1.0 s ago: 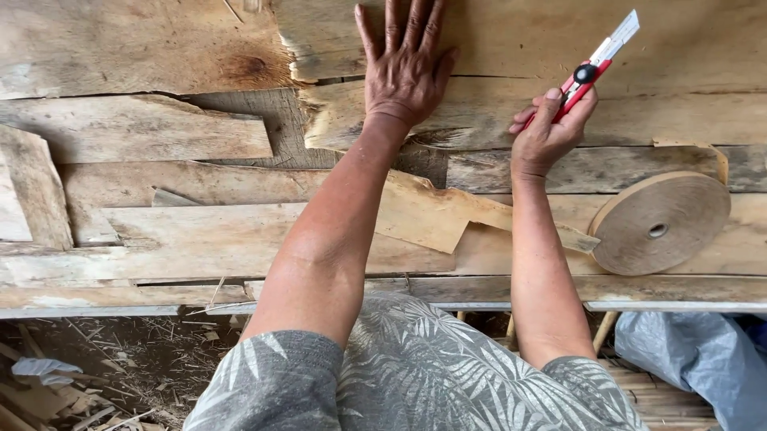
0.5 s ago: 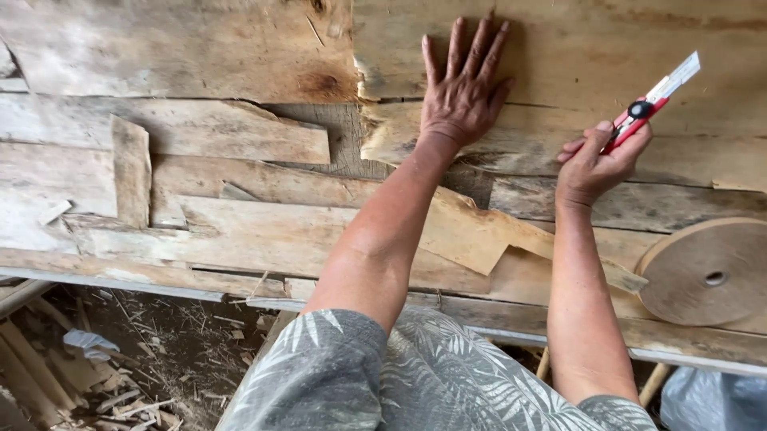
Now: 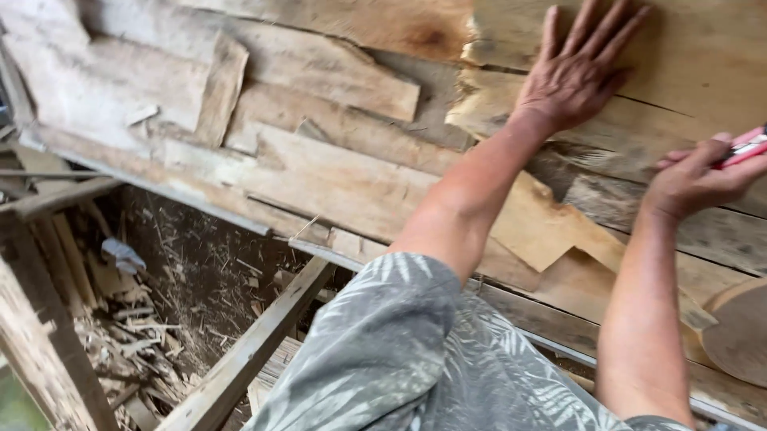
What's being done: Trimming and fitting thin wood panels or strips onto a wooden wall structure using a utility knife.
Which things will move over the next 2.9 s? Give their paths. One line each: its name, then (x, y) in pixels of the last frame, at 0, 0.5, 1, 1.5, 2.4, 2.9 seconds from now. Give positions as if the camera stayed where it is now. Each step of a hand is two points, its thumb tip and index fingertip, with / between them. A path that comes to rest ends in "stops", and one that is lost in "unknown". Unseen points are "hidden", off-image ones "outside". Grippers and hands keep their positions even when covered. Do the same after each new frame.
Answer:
red utility knife: (743, 148) (676, 192) (621, 227) (576, 256) (559, 271) (543, 274)
long pale wood veneer strip: (321, 187) (321, 187) (321, 187) (321, 187) (296, 190) (263, 217)
left hand: (633, 75)/(642, 13) (417, 175)/(400, 150) (299, 189)/(293, 196) (296, 192)/(300, 198) (251, 204)/(250, 206) (205, 244)/(208, 236)

